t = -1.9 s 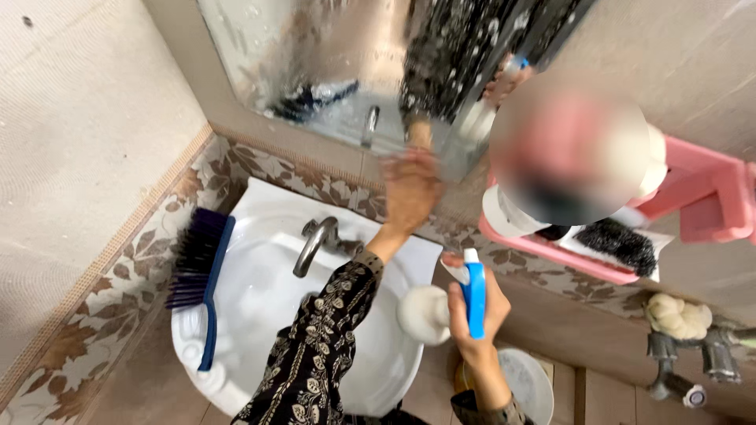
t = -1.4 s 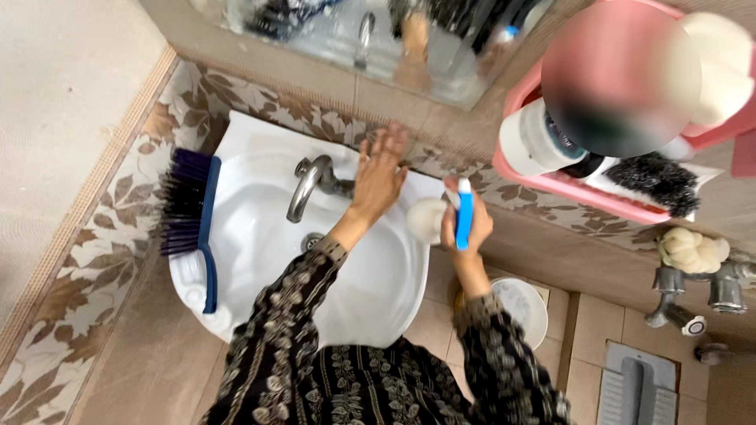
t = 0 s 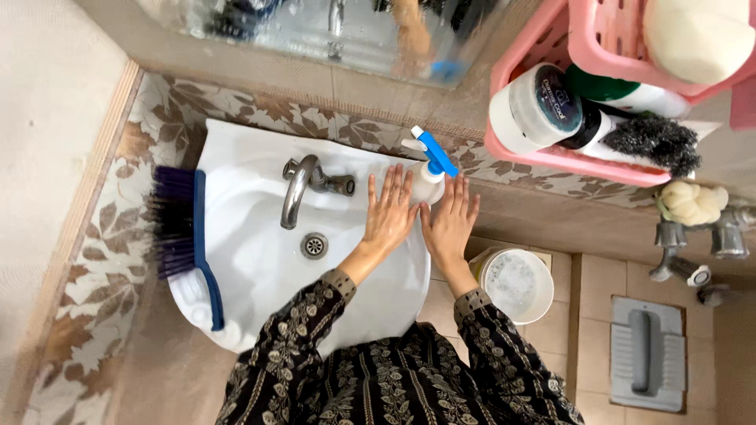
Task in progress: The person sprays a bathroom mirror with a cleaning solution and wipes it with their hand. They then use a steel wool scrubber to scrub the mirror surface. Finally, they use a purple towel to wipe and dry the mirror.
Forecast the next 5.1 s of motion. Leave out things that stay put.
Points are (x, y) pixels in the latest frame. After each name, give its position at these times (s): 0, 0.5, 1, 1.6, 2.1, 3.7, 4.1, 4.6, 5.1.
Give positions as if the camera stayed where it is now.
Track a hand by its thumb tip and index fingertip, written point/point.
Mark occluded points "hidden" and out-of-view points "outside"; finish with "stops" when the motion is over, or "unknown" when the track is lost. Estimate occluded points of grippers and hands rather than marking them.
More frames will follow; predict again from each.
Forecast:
left hand: (417, 207)/(408, 173) (451, 273)/(468, 244) outside/(576, 418) outside unknown
right hand: (422, 205)/(450, 177) (461, 275)/(495, 256) outside outside unknown

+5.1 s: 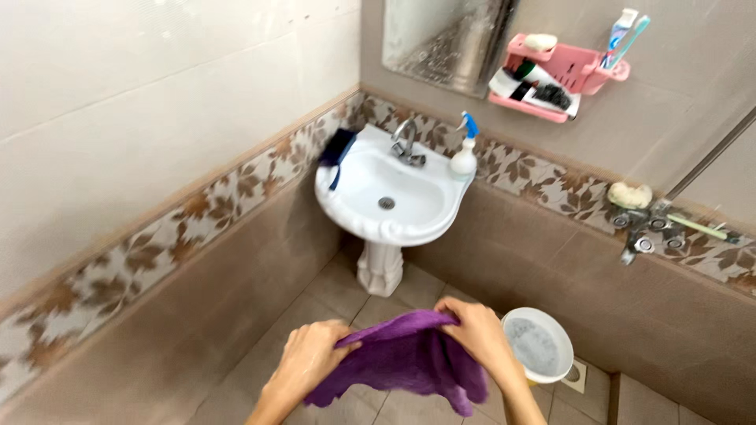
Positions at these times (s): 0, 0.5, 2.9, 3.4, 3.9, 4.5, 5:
purple towel: (402, 357) (497, 375) hidden hidden (507, 16) (484, 54) (476, 81)
left hand: (358, 347)/(352, 343) (469, 313)/(473, 301) (524, 100)/(523, 54) (513, 97)/(515, 60) (497, 113)/(506, 69) (508, 136)/(508, 103) (492, 146)/(494, 130)
right hand: (441, 326)/(438, 312) (529, 386)/(538, 330) unknown

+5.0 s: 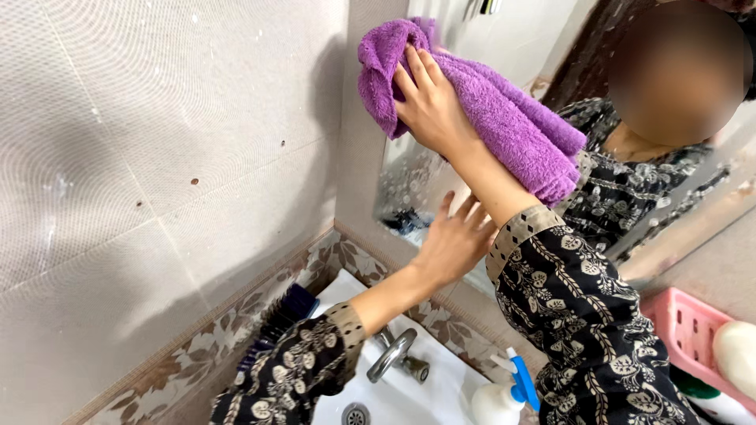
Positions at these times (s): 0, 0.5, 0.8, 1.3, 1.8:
purple towel: (478, 109) (458, 157) (451, 186) (441, 224) (452, 256)
left hand: (486, 238)/(494, 214) (425, 227)/(418, 226) (401, 235)/(397, 231) (361, 225)/(364, 222) (381, 253)/(370, 234)
right hand: (408, 109)/(405, 98) (390, 156)/(377, 138) (386, 189)/(377, 175) (384, 226)/(371, 219) (396, 260)/(380, 245)

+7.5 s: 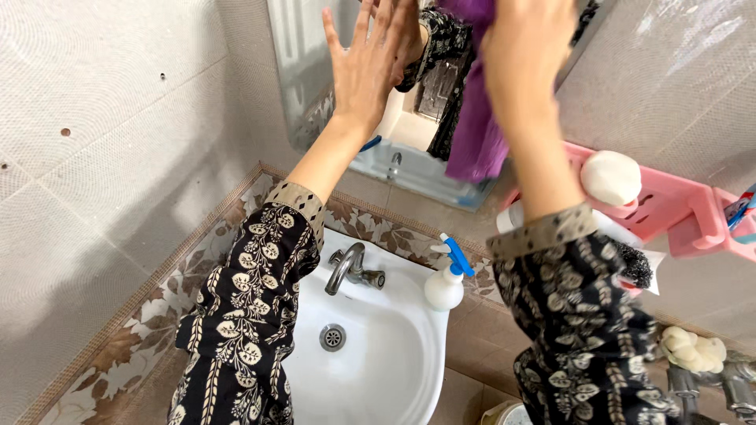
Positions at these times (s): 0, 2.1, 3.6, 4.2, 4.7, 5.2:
purple towel: hidden (428, 70) (359, 336) (355, 331) (345, 330) (353, 317)
chrome tap handle: (374, 279) (374, 279) (374, 279) (397, 271) (389, 261) (389, 261)
left hand: (389, 70)/outside (373, 109)/(357, 30) (356, 321)/(341, 308) (350, 321)/(346, 305) (328, 309)/(331, 304) (341, 293)/(343, 291)

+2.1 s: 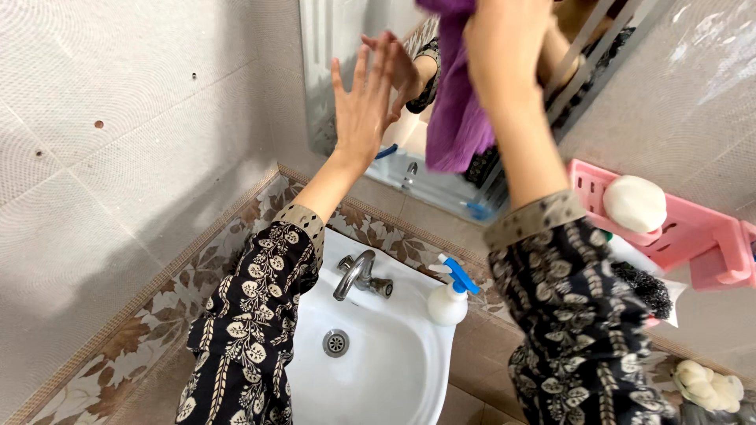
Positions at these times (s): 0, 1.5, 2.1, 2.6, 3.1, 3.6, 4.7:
purple towel: (457, 89) (364, 350) (359, 343) (349, 342) (358, 329) (356, 325) (365, 319)
chrome tap handle: (383, 287) (383, 287) (405, 285) (399, 273) stops
left hand: (397, 123)/(389, 45) (362, 334)/(348, 318) (355, 333)/(352, 316) (335, 318)/(337, 314) (348, 303)/(350, 301) (350, 299)/(349, 300) (378, 332)/(353, 294)
right hand: (484, 12)/outside (392, 351)/(377, 323) (407, 298)/(404, 286) (343, 295)/(337, 296) (352, 307)/(363, 300) (353, 305)/(353, 297) (354, 308)/(355, 308)

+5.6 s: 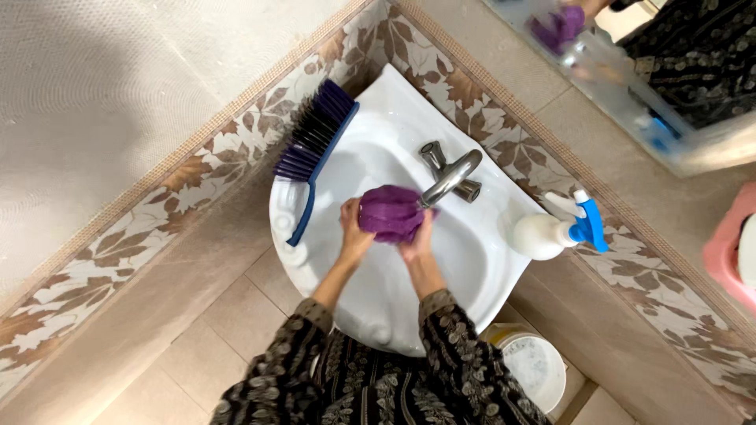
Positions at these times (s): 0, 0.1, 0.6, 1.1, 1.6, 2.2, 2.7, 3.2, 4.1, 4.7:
purple towel: (391, 213) (402, 207) (402, 207) (412, 223) (391, 211) (383, 216) (404, 210) (420, 223) (387, 240) (412, 228)
left hand: (382, 221)/(368, 197) (374, 236)/(375, 216) (393, 189)/(385, 186) (413, 221)/(410, 213) (397, 225)/(392, 193) (373, 189)/(376, 185) (389, 200)/(391, 195) (424, 239)/(415, 201) (384, 221)/(398, 224) (417, 220)/(413, 212)
right hand: (428, 202)/(408, 195) (432, 197)/(423, 192) (419, 201)/(421, 193) (402, 200)/(393, 205) (405, 216)/(403, 200) (406, 228)/(413, 223) (430, 216)/(432, 199) (437, 219)/(443, 222) (378, 247)/(381, 213) (420, 206)/(407, 206)

